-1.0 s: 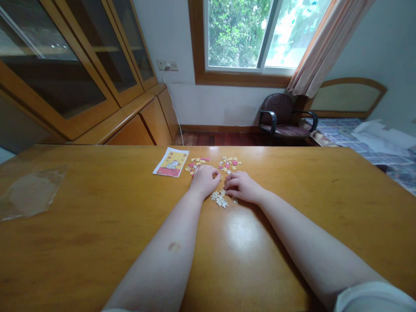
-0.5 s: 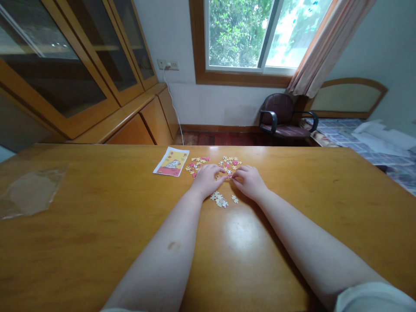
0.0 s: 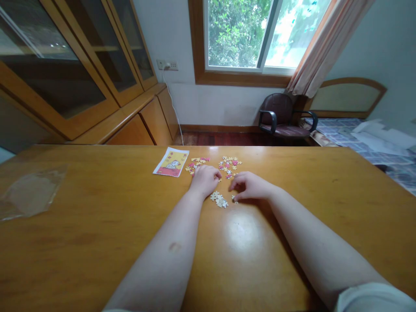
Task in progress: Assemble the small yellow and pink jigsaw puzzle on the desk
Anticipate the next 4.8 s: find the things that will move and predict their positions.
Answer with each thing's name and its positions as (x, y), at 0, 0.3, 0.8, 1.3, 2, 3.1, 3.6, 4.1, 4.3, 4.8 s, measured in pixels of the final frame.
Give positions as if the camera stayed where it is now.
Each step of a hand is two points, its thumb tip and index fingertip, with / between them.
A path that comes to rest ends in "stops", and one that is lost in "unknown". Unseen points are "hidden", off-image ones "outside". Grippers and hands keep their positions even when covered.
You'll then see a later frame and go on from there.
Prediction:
white puzzle pieces: (220, 199) (220, 199) (220, 199) (220, 201) (227, 199) (229, 201) (228, 202) (227, 204) stops
right hand: (234, 202)/(231, 192) (230, 193)/(231, 191) (231, 185)/(233, 185) (218, 209)/(209, 199) (223, 194)/(221, 192) (234, 194)/(229, 191) (237, 177)/(237, 178) (228, 203)/(228, 202) (227, 197)/(229, 197) (225, 202)/(222, 198)

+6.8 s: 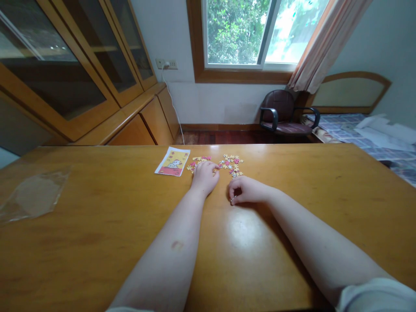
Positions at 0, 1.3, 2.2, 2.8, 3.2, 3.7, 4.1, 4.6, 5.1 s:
pile of mostly yellow puzzle pieces: (198, 163) (201, 164) (200, 163) (200, 164) (205, 167) (206, 166) (206, 167) (213, 171) (220, 175)
pile of multicolored puzzle pieces: (231, 164) (231, 164) (226, 159) (224, 157) (223, 158) (222, 159) (225, 159) (230, 159) (230, 159)
left hand: (216, 171)/(219, 170) (212, 169)/(210, 160) (215, 172)/(217, 173) (216, 173)/(218, 174) (211, 168)/(206, 161) (209, 168)/(198, 161) (207, 168)/(199, 161) (197, 160)/(194, 158) (220, 173)/(220, 171)
right hand: (231, 205)/(233, 202) (224, 196)/(219, 179) (220, 165)/(216, 158) (222, 161)/(222, 151) (219, 165)/(219, 152) (219, 165)/(218, 152) (215, 162)/(210, 156) (198, 178)/(189, 167) (213, 193)/(207, 178)

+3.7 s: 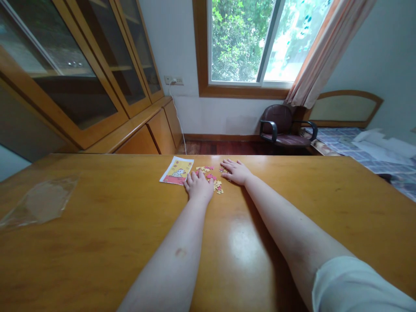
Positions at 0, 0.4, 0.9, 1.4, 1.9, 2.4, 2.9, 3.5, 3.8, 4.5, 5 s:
pile of mostly yellow puzzle pieces: (209, 176) (209, 177) (216, 181) (222, 185) (226, 206) stops
left hand: (212, 178)/(201, 171) (209, 178)/(202, 171) (200, 169)/(198, 168) (222, 183)/(222, 181) (213, 184)/(215, 180) (205, 178)/(196, 170) (211, 185)/(212, 176) (202, 181)/(192, 172) (203, 186)/(191, 177) (212, 198)/(218, 198) (215, 202)/(220, 203)
right hand: (221, 175)/(220, 163) (218, 172)/(213, 166) (201, 188)/(192, 176) (215, 203)/(210, 188) (233, 184)/(229, 184) (236, 171)/(238, 165) (223, 175)/(229, 160) (242, 164)/(245, 155) (251, 177)/(252, 168) (247, 194)/(243, 189) (239, 206)/(233, 198)

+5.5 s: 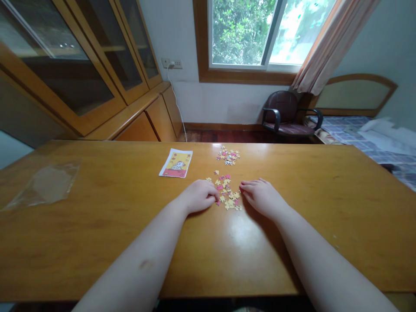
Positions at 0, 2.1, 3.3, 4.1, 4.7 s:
left hand: (212, 197)/(218, 203) (209, 192)/(219, 189) (222, 192)/(222, 178) (213, 186)/(218, 183) (196, 181)/(200, 182)
right hand: (243, 191)/(239, 191) (240, 209)/(233, 209) (225, 196)/(225, 178) (248, 194)/(258, 207) (241, 190)/(246, 199)

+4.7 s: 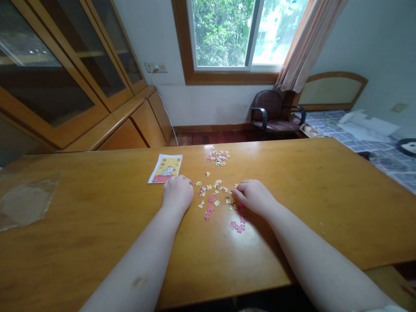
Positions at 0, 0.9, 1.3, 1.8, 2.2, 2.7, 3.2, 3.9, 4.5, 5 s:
pile of mostly yellow puzzle pieces: (218, 192) (219, 189) (215, 190) (215, 187) (216, 187) (216, 188) (216, 186) (212, 185) stops
left hand: (188, 185)/(192, 186) (206, 209)/(211, 206) (204, 199)/(204, 199) (205, 199)/(213, 203) (193, 187)/(194, 183) (200, 188)/(202, 185) (202, 191)/(209, 189) (202, 187)/(201, 178) (213, 192)/(210, 174) (207, 185)/(201, 170)
right hand: (233, 190)/(239, 198) (228, 199)/(230, 180) (225, 204)/(219, 201) (226, 208)/(220, 207) (235, 192)/(236, 180) (230, 193)/(229, 188) (232, 190)/(230, 191) (222, 207)/(218, 195) (223, 201)/(220, 188) (225, 199)/(223, 182)

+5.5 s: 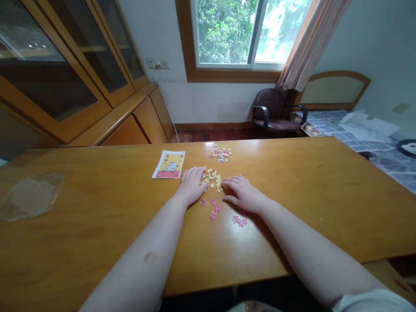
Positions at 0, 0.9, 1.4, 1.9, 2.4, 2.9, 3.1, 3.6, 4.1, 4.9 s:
curved cluster of pink puzzle pieces: (240, 221) (240, 221) (240, 221) (240, 221) (240, 221) (240, 221) (240, 221) (240, 221) (240, 221) (242, 201)
left hand: (205, 180)/(206, 168) (204, 184)/(205, 169) (208, 183)/(203, 168) (215, 186)/(213, 169) (215, 186)/(217, 173) (220, 182)/(217, 168) (220, 180)/(217, 168) (217, 181)/(217, 170) (202, 206)/(209, 196) (204, 204)/(208, 202)
right hand: (224, 198)/(221, 185) (221, 206)/(217, 186) (221, 193)/(221, 175) (219, 200)/(215, 178) (227, 182)/(224, 172) (228, 179)/(226, 172) (229, 179)/(226, 173) (231, 179)/(227, 172) (236, 182)/(235, 179) (217, 237)/(209, 227)

